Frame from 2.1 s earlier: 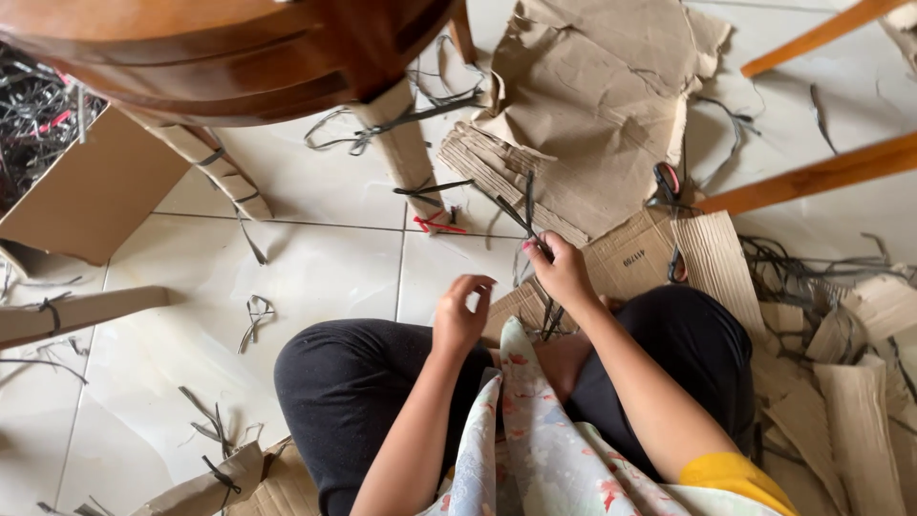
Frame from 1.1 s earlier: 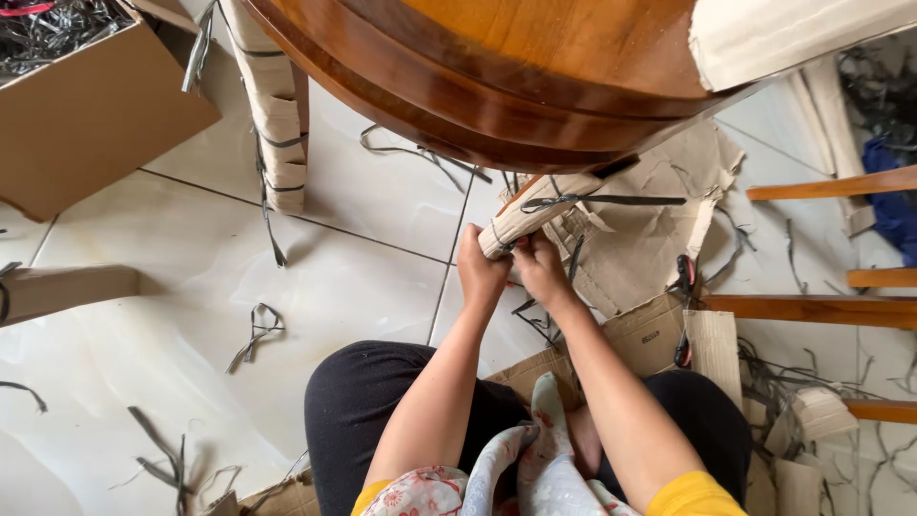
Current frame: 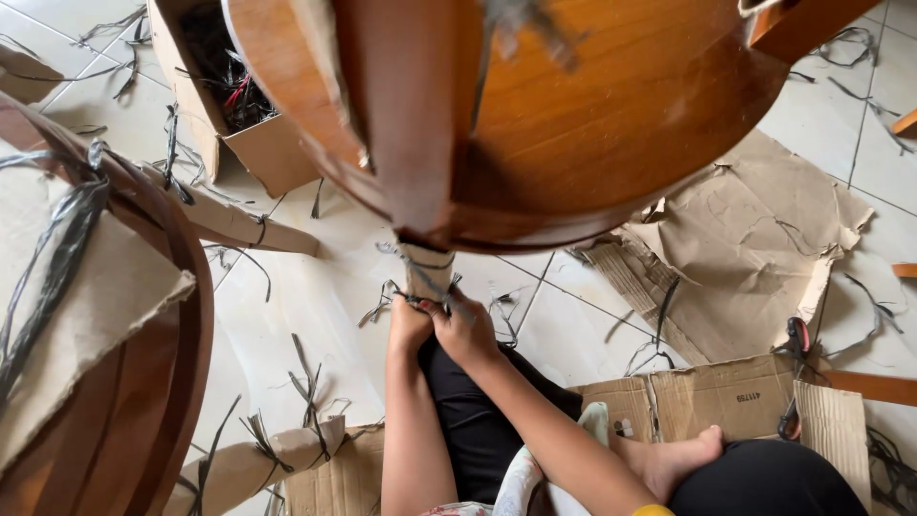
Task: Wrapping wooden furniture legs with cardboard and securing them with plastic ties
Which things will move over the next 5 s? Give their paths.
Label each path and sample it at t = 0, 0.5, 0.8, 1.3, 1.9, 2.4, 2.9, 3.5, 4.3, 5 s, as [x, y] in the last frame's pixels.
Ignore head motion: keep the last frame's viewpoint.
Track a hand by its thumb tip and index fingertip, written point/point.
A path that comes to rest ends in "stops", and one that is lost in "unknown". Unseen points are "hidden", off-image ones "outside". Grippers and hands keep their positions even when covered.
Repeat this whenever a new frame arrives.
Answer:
round-seat wooden chair: [523, 107] [478, 119] [416, 137] [408, 171] [457, 141] [534, 175] [583, 191] [607, 178] [491, 153] [506, 103]
black plastic tie: [441, 304] [437, 313] [560, 302] [580, 251] [586, 316] [587, 352] [576, 353] [570, 350] [547, 330] [563, 339]
left hand: [434, 299]/[437, 286] [415, 321]/[370, 297] [564, 321]/[526, 306] [581, 309]/[576, 259] [570, 378]/[604, 352] [473, 393]/[397, 373] [462, 355]/[392, 325] [456, 326]/[394, 285] [498, 317]/[449, 272] [559, 364]/[544, 314]
right hand: [418, 296]/[436, 291] [425, 324]/[437, 310] [548, 297]/[548, 299] [566, 247]/[582, 230] [581, 311]/[604, 296] [584, 364]/[615, 345] [588, 365]/[609, 342] [580, 360]/[603, 339] [552, 342]/[574, 329] [559, 340]/[577, 317]

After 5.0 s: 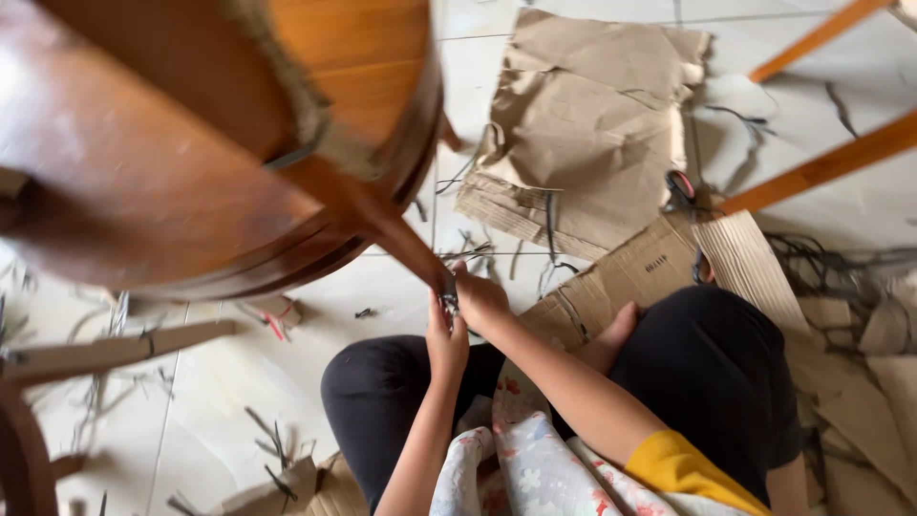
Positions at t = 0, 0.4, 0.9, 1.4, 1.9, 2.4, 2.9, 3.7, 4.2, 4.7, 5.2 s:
round-seat wooden chair: [215, 143] [228, 208] stops
black plastic tie: [451, 294] [558, 318] [776, 379] [778, 399] [754, 374] [813, 318] [578, 297] [494, 331] [489, 280] [493, 259] [485, 242]
wide corrugated cardboard strip: [752, 269] [752, 269] [752, 269] [757, 287] [731, 282] [649, 240] [514, 289] [464, 358] [448, 289] [435, 278] [430, 276]
long ribbed cardboard strip: hidden [878, 440] [878, 440] [878, 440] [878, 440] outside [719, 259] [645, 278] stops
left hand: [456, 317]/[425, 282] [533, 368]/[532, 316] [747, 360]/[798, 355] [803, 359]/[814, 350] [811, 356]/[818, 348] [762, 327]/[726, 281] [575, 309]/[574, 304] [487, 353]/[432, 311] [422, 296]/[417, 286] [434, 291]/[391, 277] [424, 307]/[388, 295]
right hand: [446, 296]/[457, 269] [584, 321]/[571, 310] [775, 395]/[778, 383] [814, 376]/[831, 357] [785, 371]/[805, 356] [821, 302]/[828, 300] [618, 291]/[603, 261] [516, 336]/[495, 327] [471, 284]/[476, 280] [488, 264]/[493, 252] [510, 267]/[506, 262]

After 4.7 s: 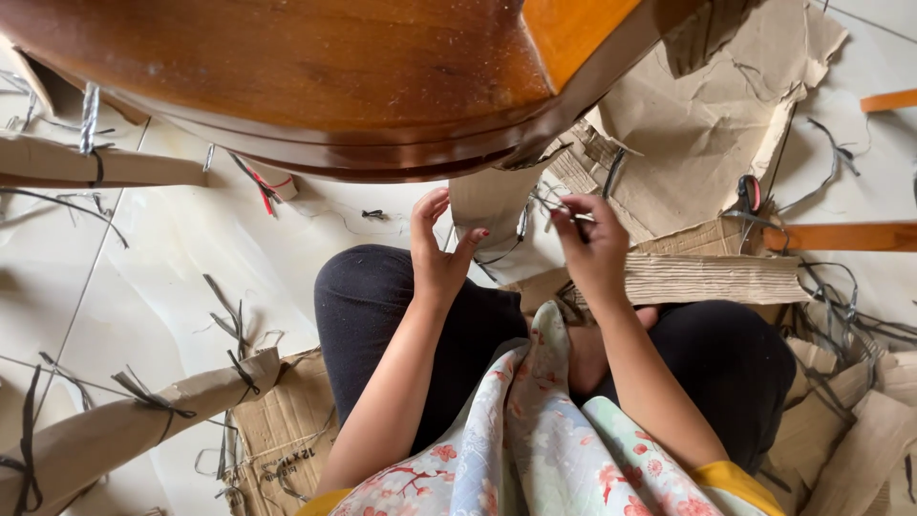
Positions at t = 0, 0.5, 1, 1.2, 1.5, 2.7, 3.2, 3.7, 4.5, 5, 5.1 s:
black plastic tie: [562, 212] [588, 196] [567, 199] [585, 175] [590, 164] [525, 171] [521, 162] [517, 169] [454, 190] [481, 196] [487, 197]
left hand: [485, 226]/[442, 194] [478, 245]/[443, 218] [427, 212]/[426, 198] [434, 208]/[435, 199] [437, 209]/[438, 199] [439, 214]/[443, 204] [436, 214]/[439, 202] [451, 202]/[451, 179] [465, 196]/[479, 203] [477, 205]/[491, 199] [483, 206]/[493, 194]
right hand: [554, 216]/[564, 204] [604, 236]/[604, 229] [560, 212]/[565, 181] [588, 198]/[586, 183] [598, 182]/[597, 169] [543, 180]/[533, 166] [479, 200]/[531, 142] [474, 168]/[513, 157] [470, 180]/[522, 147] [504, 176]/[555, 157] [508, 173]/[549, 157]

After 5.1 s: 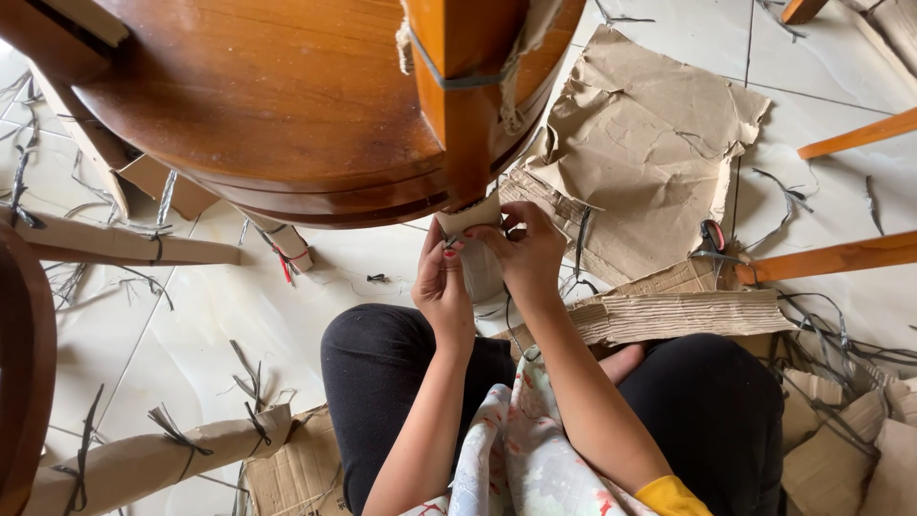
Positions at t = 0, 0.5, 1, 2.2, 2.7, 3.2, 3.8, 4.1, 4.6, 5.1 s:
black plastic tie: [456, 244] [484, 263] [493, 244] [443, 227] [450, 245] [460, 255] [462, 264] stops
left hand: [451, 250]/[459, 241] [472, 260]/[477, 259] [485, 245]/[482, 237] [450, 235]/[447, 232] [443, 242]/[436, 224] [460, 262]/[470, 256] [463, 278]/[475, 282] [418, 281]/[435, 276] [469, 280]/[486, 275] [453, 267]/[468, 291]
right hand: [472, 224]/[504, 210] [490, 257]/[488, 253] [491, 273]/[491, 279] [488, 252]/[467, 251] [483, 260]/[470, 264] [476, 265]/[472, 270] stops

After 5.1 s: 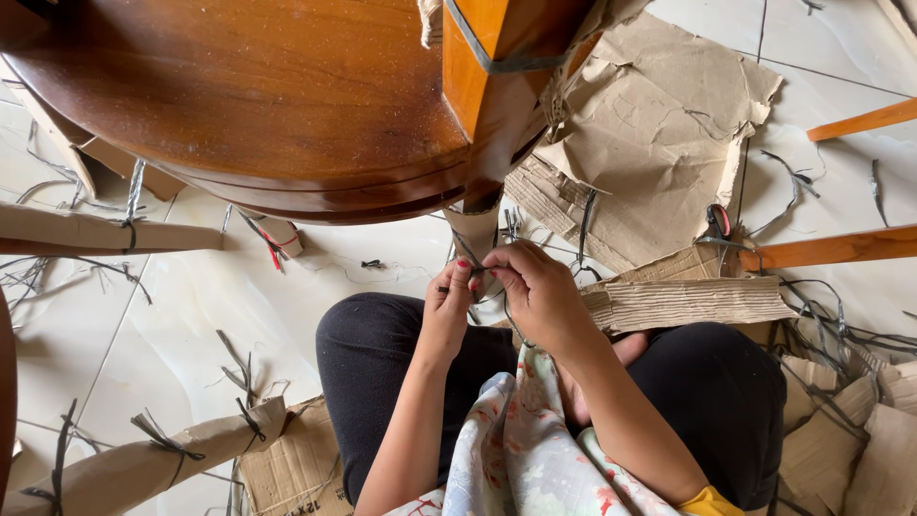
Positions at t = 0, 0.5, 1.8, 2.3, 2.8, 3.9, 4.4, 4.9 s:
black plastic tie: [471, 262] [470, 235] [470, 245] [502, 240] [473, 234] [468, 234] [476, 236] [470, 242]
left hand: [463, 258]/[479, 283] [416, 242]/[434, 269] [431, 269]/[476, 236] [487, 272]/[481, 237] [465, 240]/[474, 248] [442, 274]/[444, 229] [471, 253]/[435, 215] [465, 244]/[454, 223]
right hand: [495, 263]/[488, 262] [526, 217]/[515, 219] [490, 272]/[488, 269] [482, 261]/[478, 252] [477, 240]/[452, 234] [474, 244]/[476, 239] [488, 235]/[480, 240] [481, 248]/[483, 243]

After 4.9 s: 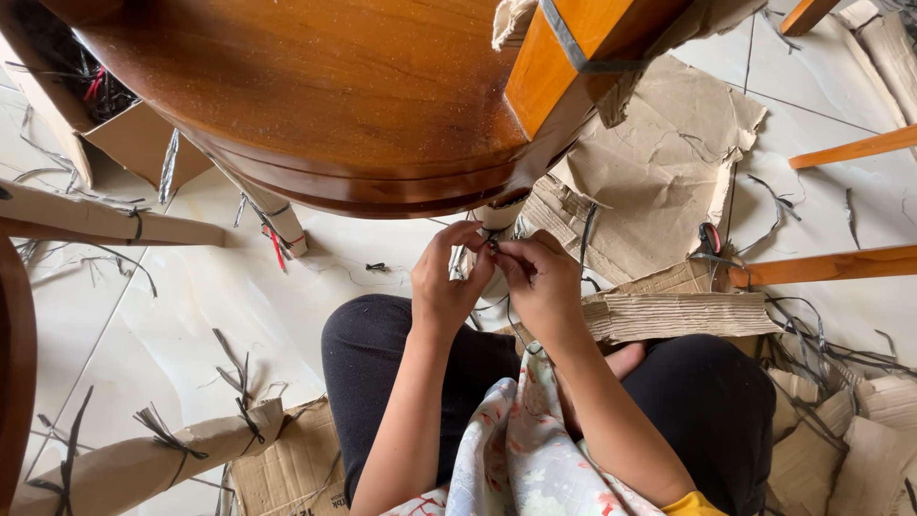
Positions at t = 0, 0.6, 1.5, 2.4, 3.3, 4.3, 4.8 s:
black plastic tie: hidden hidden [590, 311] [588, 315] [569, 309] [497, 311] [472, 299]
left hand: [485, 246]/[478, 224] [450, 226]/[461, 225] [574, 364]/[591, 342] [570, 351]/[587, 347] [546, 303]/[555, 309] [454, 282]/[466, 279] [453, 278]/[462, 271]
right hand: [498, 251]/[501, 246] [531, 242]/[526, 246] [641, 328]/[632, 322] [595, 318]/[592, 313] [554, 333]/[548, 322] [533, 346]/[534, 328] [616, 281]/[624, 291]

